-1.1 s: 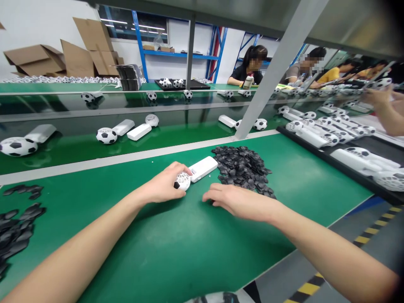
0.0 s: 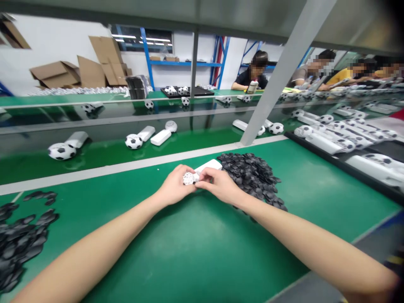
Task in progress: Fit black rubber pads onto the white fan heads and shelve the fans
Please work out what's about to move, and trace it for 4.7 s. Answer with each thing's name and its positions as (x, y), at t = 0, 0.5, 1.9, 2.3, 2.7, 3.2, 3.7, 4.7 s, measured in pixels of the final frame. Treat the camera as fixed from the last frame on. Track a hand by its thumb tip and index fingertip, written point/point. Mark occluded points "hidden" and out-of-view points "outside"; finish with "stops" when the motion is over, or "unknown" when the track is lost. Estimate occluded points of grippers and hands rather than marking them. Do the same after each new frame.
white soccer-ball handheld fan: (200, 173) (228, 144) stops
white soccer-ball handheld fan: (163, 133) (163, 133) (197, 202) (200, 205) (204, 204) (200, 203) (197, 199) (195, 198)
left hand: (197, 183)/(196, 172) (167, 136)/(164, 132) (203, 207)/(209, 176) (215, 222)/(214, 185) (216, 216)/(217, 189) (205, 211)/(206, 188) (199, 204)/(204, 184) (200, 212)/(209, 185)
right hand: (198, 185)/(202, 183) (246, 190)/(240, 185) (241, 195)/(235, 197) (214, 216)/(217, 217) (212, 214)/(219, 199) (231, 185)/(230, 187) (223, 188)/(218, 187) (230, 204)/(225, 209)

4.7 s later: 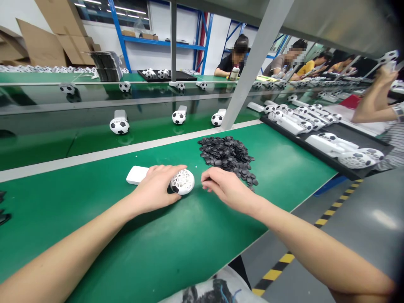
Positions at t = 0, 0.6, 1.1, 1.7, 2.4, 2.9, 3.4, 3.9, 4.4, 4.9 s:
white soccer-ball handheld fan: (172, 179) (172, 180) (172, 180) (174, 178) (172, 176) (173, 175) (173, 171) stops
left hand: (179, 194)/(187, 168) (180, 194)/(187, 168) (192, 196)/(187, 169) (192, 190)/(189, 172) (189, 196)/(192, 175) (189, 197)/(191, 175) (181, 195)/(188, 176) (178, 197)/(188, 178) (185, 193)/(188, 174) (185, 196)/(188, 173)
right hand: (206, 183)/(202, 187) (207, 178)/(202, 177) (194, 187)/(194, 189) (189, 188)/(191, 177) (211, 166)/(209, 166) (216, 165)/(215, 168) (203, 178)/(197, 180) (191, 185)/(183, 188) (186, 187)/(183, 190) (184, 187)/(183, 188)

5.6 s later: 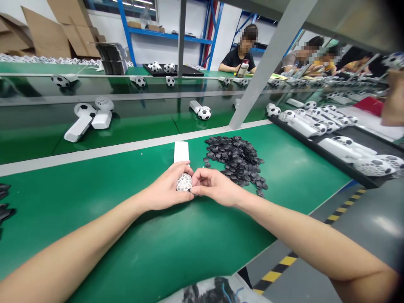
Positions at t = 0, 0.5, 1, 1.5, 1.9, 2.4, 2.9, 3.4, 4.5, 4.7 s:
left hand: (192, 195)/(194, 178) (191, 195)/(193, 177) (190, 196)/(192, 175) (188, 195)/(192, 170) (191, 197)/(191, 168) (188, 195)/(191, 169) (191, 198)/(193, 178) (174, 190)/(183, 173) stops
right hand: (189, 192)/(196, 188) (187, 190)/(194, 187) (187, 190)/(193, 186) (189, 189)/(194, 185) (195, 191)/(190, 191) (190, 189)/(194, 190) (209, 165)/(206, 161) (218, 170)/(212, 173) (205, 175)/(203, 178) (195, 181)/(189, 179)

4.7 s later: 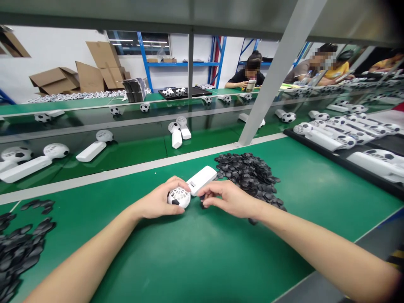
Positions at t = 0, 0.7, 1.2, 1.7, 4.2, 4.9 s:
white soccer-ball handheld fan: (190, 188) (186, 185) (186, 183) (185, 182) (213, 143) (213, 143)
white soccer-ball handheld fan: (37, 163) (37, 163) (37, 163) (37, 163) hidden (169, 194)
left hand: (183, 211)/(191, 193) (179, 208)/(191, 189) (186, 206)/(189, 188) (187, 201)/(190, 190) unknown
right hand: (204, 202)/(198, 200) (202, 191)/(193, 193) (191, 197)/(191, 199) (187, 198)/(190, 197) (232, 197)/(226, 191) (220, 186)/(213, 185)

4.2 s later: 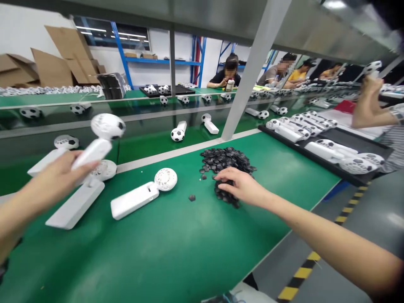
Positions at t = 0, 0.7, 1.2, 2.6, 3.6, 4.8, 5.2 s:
white soccer-ball handheld fan: (145, 194) (145, 194) (205, 228) (175, 207) (170, 210) (183, 191) (185, 190)
white soccer-ball handheld fan: hidden (158, 188) (136, 183) stops
right hand: (218, 187)/(213, 182) (207, 178)/(200, 178) (215, 179)/(212, 182) (188, 213)/(184, 194) (197, 197)/(195, 198) (203, 203)/(209, 203) (202, 179)/(204, 179)

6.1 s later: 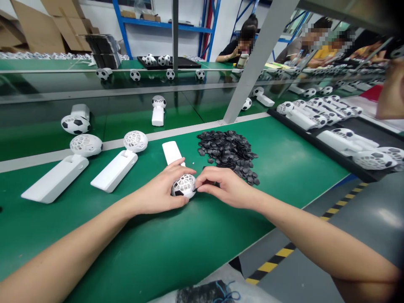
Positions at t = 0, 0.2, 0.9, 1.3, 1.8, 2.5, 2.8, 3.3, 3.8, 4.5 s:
white soccer-ball handheld fan: (179, 172) (180, 172) (179, 169) (175, 167) (179, 169) (176, 168) (175, 168) (176, 167) (173, 110) (182, 111)
white soccer-ball handheld fan: (120, 162) (120, 162) (120, 162) (120, 162) (120, 162) (120, 162) (120, 162) (120, 162) (120, 162) (155, 168)
left hand: (186, 198)/(198, 177) (193, 198)/(197, 180) (188, 193)/(193, 178) (175, 191)/(183, 171) (168, 189)/(180, 169) (176, 183)/(179, 170) (175, 183)/(179, 170) (176, 182)/(179, 170) (176, 129)/(165, 110) (172, 170)/(163, 150)
right hand: (200, 189)/(198, 192) (196, 190)/(197, 191) (193, 172)/(196, 173) (204, 154)/(204, 156) (185, 179)/(183, 181) (176, 179)/(180, 181) (175, 181)/(178, 178) (173, 180)/(180, 175) (207, 149)/(207, 144) (207, 169)/(207, 167)

